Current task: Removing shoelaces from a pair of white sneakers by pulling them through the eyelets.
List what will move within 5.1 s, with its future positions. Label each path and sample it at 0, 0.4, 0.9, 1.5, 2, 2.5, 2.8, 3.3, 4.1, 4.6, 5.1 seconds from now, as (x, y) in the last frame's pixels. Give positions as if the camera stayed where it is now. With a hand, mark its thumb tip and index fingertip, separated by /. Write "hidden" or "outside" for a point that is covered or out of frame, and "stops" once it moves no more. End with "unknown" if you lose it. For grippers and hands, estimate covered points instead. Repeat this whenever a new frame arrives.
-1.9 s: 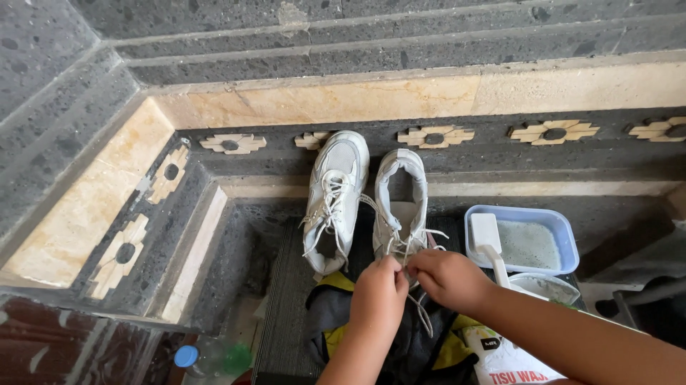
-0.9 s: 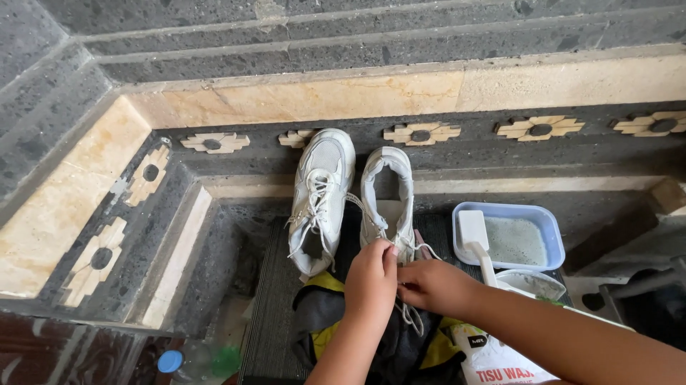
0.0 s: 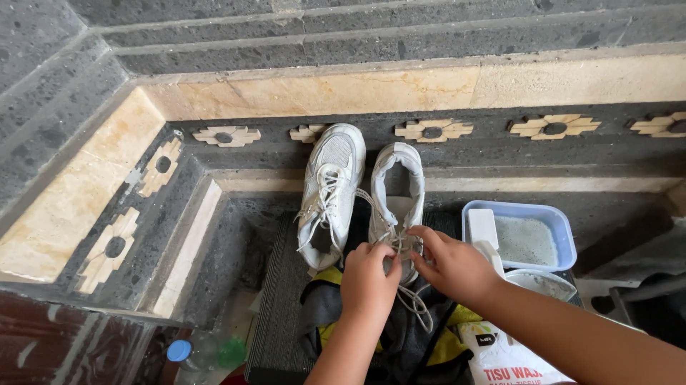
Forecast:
left hand: (397, 258)/(393, 261) (410, 280)/(401, 273) (407, 293)/(399, 277) (409, 297)/(401, 279) (381, 268)/(381, 276) (402, 252)/(397, 267) (413, 277)/(406, 289) (393, 274)/(405, 286) (417, 275)/(411, 298) (388, 255)/(397, 261) (401, 257)/(405, 268)
right hand: (413, 259)/(410, 234) (406, 250)/(402, 233) (403, 240)/(407, 239) (410, 254)/(409, 241) (410, 265)/(401, 260) (427, 281)/(407, 268) (434, 262)/(414, 248) (409, 280)/(415, 284) (403, 261)/(405, 265) (414, 286)/(426, 287) (410, 277)/(429, 289)

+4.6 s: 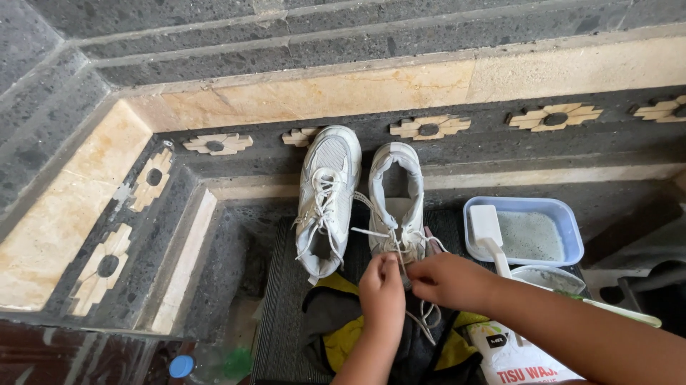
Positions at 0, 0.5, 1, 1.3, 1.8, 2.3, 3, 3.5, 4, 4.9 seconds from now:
white shoelace: (402, 259) (410, 259) (408, 261) (409, 262) (420, 262) (426, 296) (419, 271) (418, 273) (411, 264) (403, 271)
left hand: (391, 258)/(401, 263) (405, 259)/(410, 270) (426, 273)/(430, 290) (432, 278)/(427, 302) (400, 251)/(405, 238) (395, 248)/(387, 238) (389, 241)/(389, 243) (392, 258)/(402, 249) (407, 257)/(403, 262) (387, 263)/(398, 260)
right hand: (420, 288)/(432, 289) (415, 279)/(435, 291) (412, 259)/(415, 265) (413, 264)/(421, 270) (421, 262)/(441, 270) (415, 255)/(401, 231) (422, 247)/(423, 234) (418, 255)/(412, 244) (408, 305)/(400, 290) (406, 301)/(419, 309)

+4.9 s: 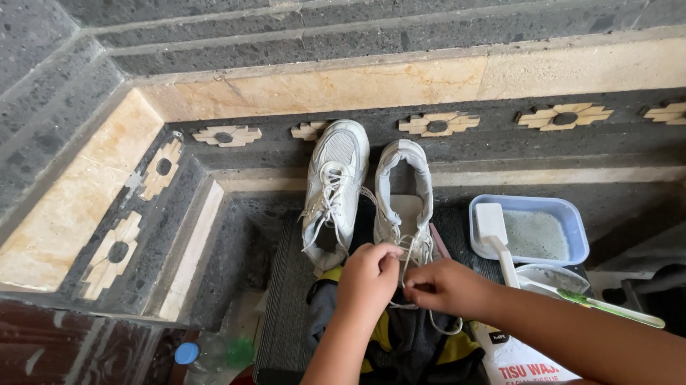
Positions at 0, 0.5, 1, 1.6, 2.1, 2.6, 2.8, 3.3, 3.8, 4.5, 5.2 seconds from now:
white shoelace: (407, 265) (414, 262) (409, 267) (415, 264) (406, 261) (399, 267) (401, 271) (404, 271) (411, 306) (410, 286) (401, 291)
left hand: (391, 257)/(402, 254) (408, 262)/(407, 272) (413, 297)/(410, 305) (410, 251)/(409, 253) (403, 265)/(397, 276) (396, 281)/(384, 292) (404, 283)/(395, 294) (391, 283)/(390, 276) (409, 266)/(404, 270) (412, 295)/(410, 303) (400, 293)/(406, 295)
right hand: (409, 295)/(422, 303) (419, 279)/(413, 288) (410, 261)/(419, 274) (409, 303)/(423, 308) (411, 275)/(401, 259) (412, 262)/(409, 256) (413, 270)/(407, 255) (453, 307)/(430, 275) (423, 324)/(419, 296) (427, 316)/(418, 302) (409, 339)/(395, 299)

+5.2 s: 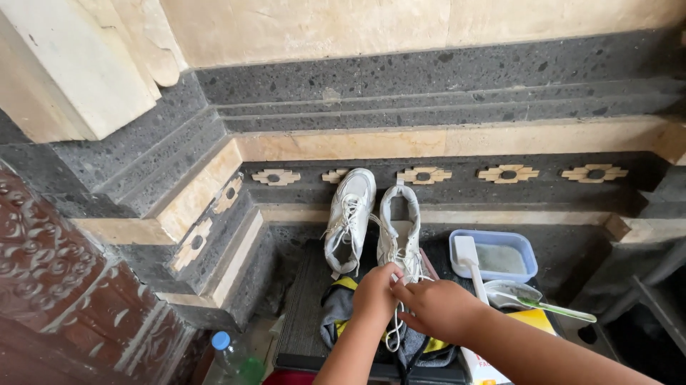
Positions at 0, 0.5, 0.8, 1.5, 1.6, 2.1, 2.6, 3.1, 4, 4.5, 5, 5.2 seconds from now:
white shoelace: (399, 280) (400, 267) (407, 283) (402, 297) (406, 296) (408, 286) (410, 283) (411, 289) (414, 285) (415, 282) (397, 267) (401, 281)
white sneaker: (400, 237) (400, 239) (401, 239) (407, 244) (409, 244) (407, 243) (406, 243) (408, 249) (406, 249) stops
left hand: (398, 281)/(402, 284) (405, 264)/(403, 270) (406, 284)/(406, 286) (397, 272)/(391, 262) (395, 269)/(391, 259) (398, 264)/(392, 257) (396, 257)/(392, 256) (390, 255)/(387, 246) (396, 253)/(399, 250) (410, 257)/(406, 258) (385, 248)/(392, 259) (389, 255)/(402, 260)
right hand: (404, 317)/(394, 288) (415, 278)/(407, 261) (418, 278)/(413, 256) (408, 269)/(406, 252) (424, 278)/(413, 271) (408, 265)/(405, 265) (436, 267)/(416, 244) (426, 265)/(421, 263) (434, 277)/(421, 258) (436, 284)/(421, 259) (423, 277)/(412, 258) (416, 280)/(410, 272)

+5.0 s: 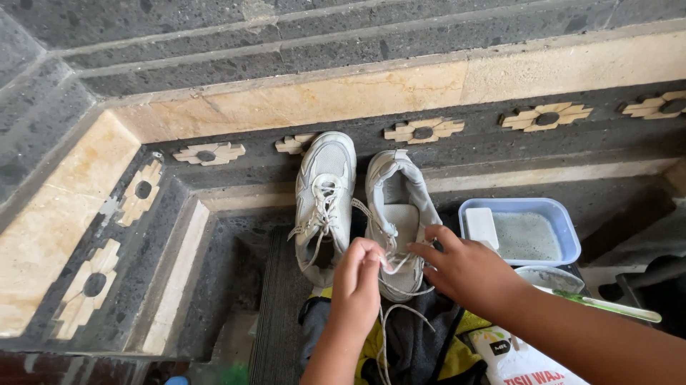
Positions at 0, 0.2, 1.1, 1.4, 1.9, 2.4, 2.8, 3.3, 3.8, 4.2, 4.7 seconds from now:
white shoelace: (394, 267) (400, 286) (402, 280) (399, 285) (396, 270) (393, 262) (394, 267) (389, 268) (378, 264) (368, 264) (383, 274)
left hand: (376, 252)/(386, 266) (383, 259)/(401, 262) (408, 300)/(404, 309) (413, 316)/(407, 327) (407, 279)/(406, 275) (389, 259)/(392, 263) (388, 255)/(389, 255) (389, 285)/(386, 299) (375, 264)/(374, 270) (349, 260)/(349, 263) (389, 291)/(379, 298)
right hand: (428, 270)/(411, 245) (418, 275)/(411, 265) (414, 284)/(417, 286) (406, 282)/(420, 294) (418, 320)/(416, 315) (417, 307)/(402, 269) (428, 293)/(403, 262) (439, 285)/(417, 256) (428, 285)/(406, 260) (427, 282)/(408, 257) (400, 254)/(416, 274)

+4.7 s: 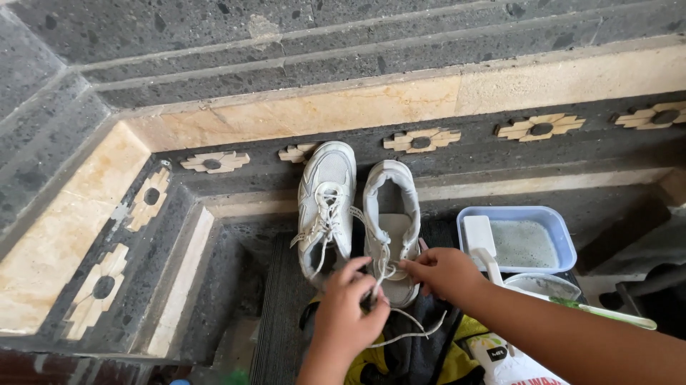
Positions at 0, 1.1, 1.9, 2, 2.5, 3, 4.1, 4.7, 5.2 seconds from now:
white shoelace: (382, 282) (399, 283) (383, 285) (384, 285) (391, 287) (388, 285) (394, 290) (394, 296) (401, 290)
left hand: (387, 299)/(378, 306) (396, 280)/(386, 261) (377, 263)/(380, 260) (379, 263)/(380, 262) (397, 271)/(380, 252) (384, 272)/(386, 270) (385, 286)/(395, 293) (390, 284)/(388, 285) (424, 318)/(419, 317)
right hand: (399, 263)/(415, 282) (400, 265)/(411, 274) (395, 265)/(396, 268) (395, 265)/(402, 272) (411, 292)/(415, 292) (403, 298)/(401, 299) (416, 315)/(415, 315) (412, 346)/(410, 350) (402, 289)/(408, 293)

